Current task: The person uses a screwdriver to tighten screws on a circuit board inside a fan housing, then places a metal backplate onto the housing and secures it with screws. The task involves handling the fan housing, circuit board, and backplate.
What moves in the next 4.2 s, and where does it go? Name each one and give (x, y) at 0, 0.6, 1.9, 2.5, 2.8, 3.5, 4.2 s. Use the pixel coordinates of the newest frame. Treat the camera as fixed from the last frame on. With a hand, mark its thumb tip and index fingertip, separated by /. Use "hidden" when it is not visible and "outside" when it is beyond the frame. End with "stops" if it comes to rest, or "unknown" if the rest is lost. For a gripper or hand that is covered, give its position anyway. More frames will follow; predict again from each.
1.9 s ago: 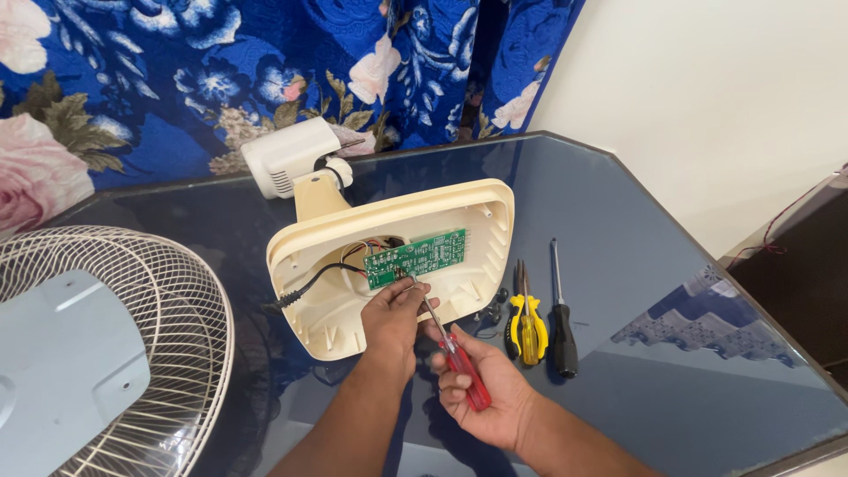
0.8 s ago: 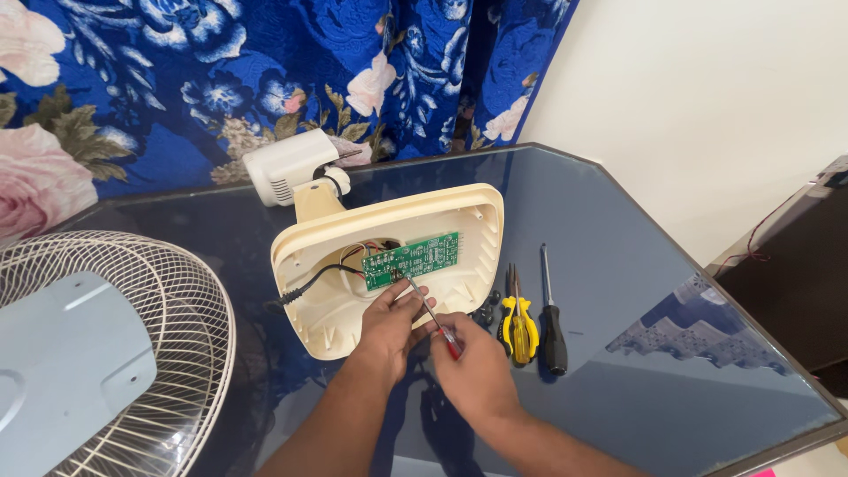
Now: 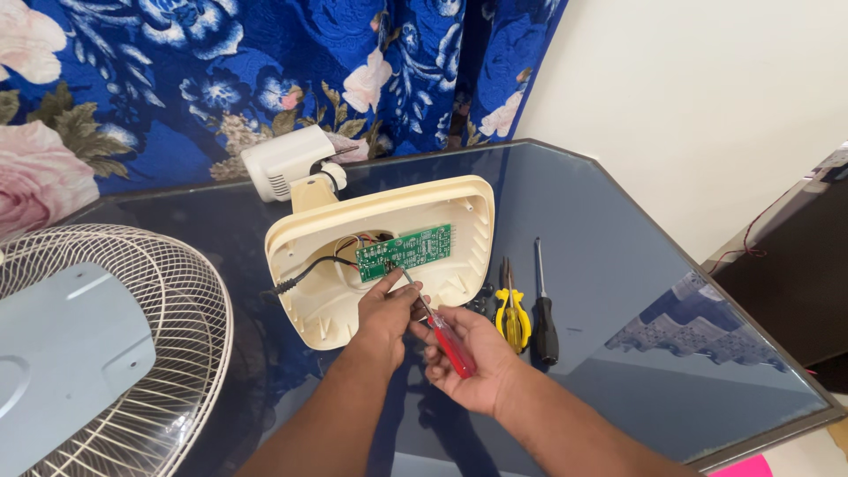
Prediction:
right hand: (444, 313)/(430, 319) (427, 322)/(425, 311) (413, 335)/(430, 301) (429, 316)/(429, 304) (435, 313)/(425, 311) (449, 307)/(437, 323) (429, 320)/(431, 307)

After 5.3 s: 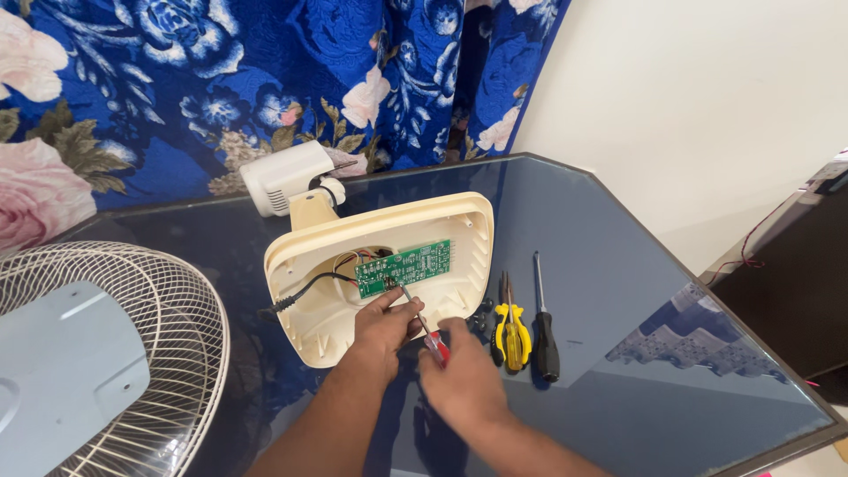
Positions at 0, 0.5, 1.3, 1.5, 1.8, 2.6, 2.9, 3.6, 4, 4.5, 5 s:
red-handled screwdriver: (436, 346) (436, 344) (439, 350) (438, 351) (428, 347) (440, 341) (436, 341) (460, 339) (489, 340) (485, 339) (478, 329)
left hand: (421, 305)/(403, 292) (418, 302)/(407, 295) (415, 300)/(403, 290) (414, 303)/(402, 290) (416, 300)/(404, 289) (414, 301)/(404, 291) (415, 302)/(405, 291) (438, 300)/(430, 286) (455, 294)/(450, 286) (452, 287)/(446, 279) (453, 285)/(442, 280)
right hand: (420, 343)/(441, 315) (424, 344)/(431, 330) (440, 329)/(429, 340) (436, 327)/(430, 350) (423, 358)/(429, 314) (429, 339)/(426, 324) (432, 333)/(426, 321) (459, 346)/(457, 314) (480, 344)/(480, 316) (478, 344)/(476, 311) (476, 331)/(473, 318)

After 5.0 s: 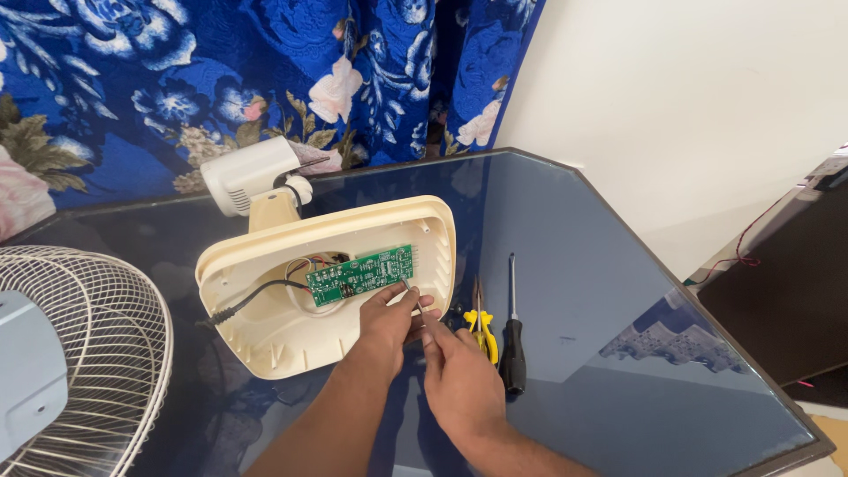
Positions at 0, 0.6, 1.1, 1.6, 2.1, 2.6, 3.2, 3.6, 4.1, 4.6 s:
red-handled screwdriver: (433, 339) (437, 338) (438, 337) (443, 329) (442, 330) (438, 320) (436, 317) (433, 315) (432, 316) (395, 331)
left hand: (415, 291)/(407, 284) (416, 294)/(410, 286) (416, 296)/(410, 285) (419, 272)/(422, 262) (411, 268)/(415, 261) (409, 264)/(419, 269) (416, 265)/(424, 271) (418, 268)/(428, 274) (417, 269)/(427, 275) (376, 282)/(380, 282)
right hand: (430, 342)/(430, 327) (434, 340)/(429, 312) (433, 338)/(431, 314) (438, 335)/(441, 297) (435, 334)/(435, 294) (440, 333)/(428, 291) (430, 325)/(434, 305) (430, 320)/(431, 293) (431, 324)/(437, 304) (397, 355)/(393, 307)

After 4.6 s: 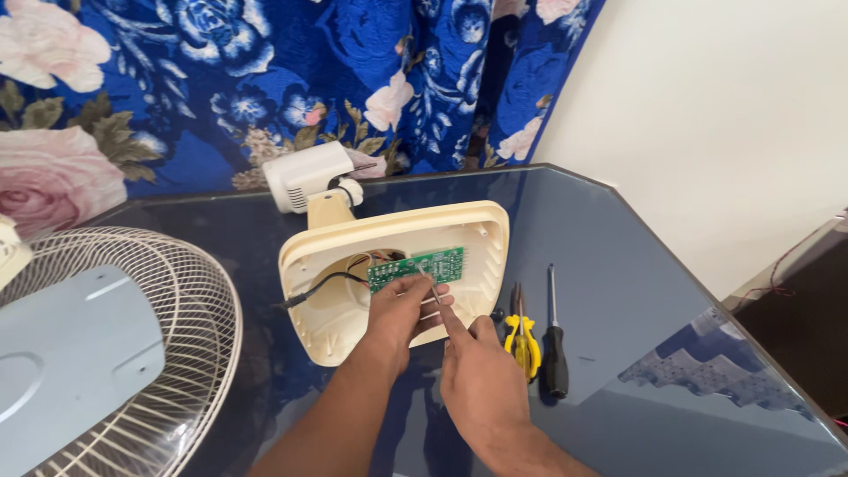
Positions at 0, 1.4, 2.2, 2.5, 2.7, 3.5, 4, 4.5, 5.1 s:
red-handled screwdriver: (448, 326) (429, 317) (433, 317) (436, 316) (438, 322) (501, 416) (605, 369) (601, 377) (586, 389)
left hand: (426, 279)/(428, 280) (415, 273)/(419, 272) (422, 276)/(418, 271) (424, 277)/(419, 271) (422, 282)/(418, 276) (466, 370)/(466, 369) (447, 378)/(446, 378) (445, 381)/(442, 380) (339, 364)/(325, 357)
right hand: (449, 348)/(446, 303) (443, 354)/(438, 304) (436, 332)/(442, 308) (439, 326)/(439, 310) (439, 340)/(441, 307) (484, 434)/(486, 397) (587, 376)/(593, 362) (580, 382)/(592, 369) (403, 358)/(413, 322)

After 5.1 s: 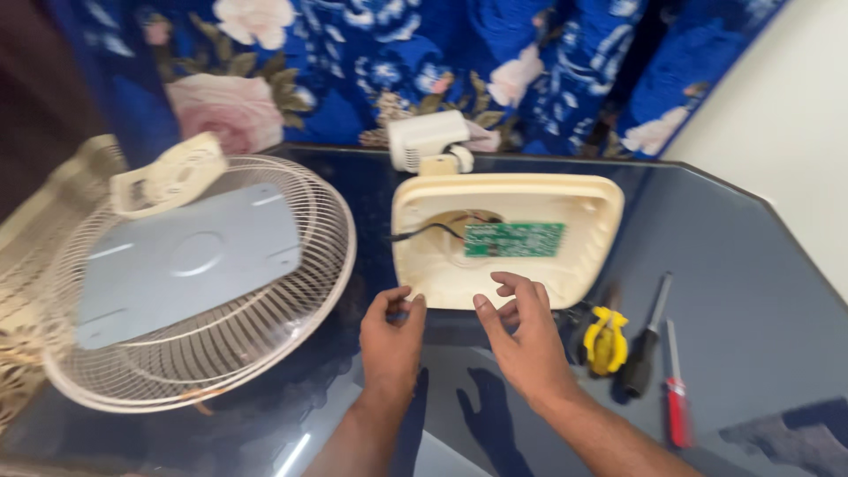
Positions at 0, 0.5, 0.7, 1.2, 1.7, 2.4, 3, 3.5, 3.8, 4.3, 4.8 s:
gray metal backplate: (197, 256) (197, 256) (197, 256) (238, 239) (249, 233) (258, 240) (262, 257) (457, 272) (506, 288) (508, 264) (503, 259)
left hand: (422, 295)/(411, 289) (277, 250)/(273, 250) (200, 252)/(194, 249) (147, 255)/(99, 259) (138, 244)/(111, 258) (138, 257)/(141, 266) (160, 260)/(158, 273) (351, 243)/(340, 245) (405, 256)/(394, 253) (411, 249)/(400, 249) (411, 247)/(400, 248)
right hand: (479, 302)/(494, 276) (347, 251)/(365, 231) (317, 232)/(334, 214) (322, 203)/(337, 192) (328, 205)/(346, 192) (341, 204)/(351, 202) (337, 213)/(349, 214) (573, 271)/(605, 267) (611, 304)/(650, 291) (603, 272)/(631, 263) (595, 266)/(618, 263)

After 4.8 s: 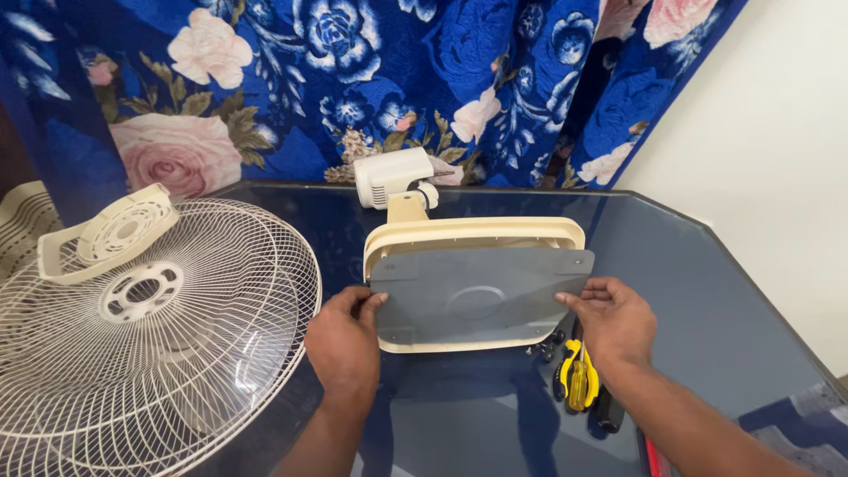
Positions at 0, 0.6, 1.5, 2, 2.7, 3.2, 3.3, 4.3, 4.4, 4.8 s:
cream plastic fan housing: (474, 281) (474, 281) (466, 278) (469, 282) (467, 283) (469, 286) (471, 284) (484, 175) (483, 165) (481, 157)
gray metal backplate: (476, 301) (474, 301) (468, 294) (468, 302) (468, 303) (468, 309) (470, 308) (481, 177) (480, 164) (477, 154)
left hand: (382, 295)/(371, 295) (380, 295)/(370, 295) (380, 292)/(355, 256) (383, 295)/(367, 267) (380, 297)/(348, 275) (384, 307)/(344, 259) (384, 306)/(344, 262) (354, 141)/(303, 129) (354, 130)/(304, 129) (311, 206)/(315, 217)
right hand: (563, 301)/(584, 296) (557, 295)/(580, 286) (549, 293)/(577, 243) (554, 298)/(568, 256) (553, 295)/(567, 258) (551, 297)/(565, 261) (552, 295)/(569, 260) (618, 153)/(611, 146) (615, 140)/(610, 139) (607, 128)/(601, 134)

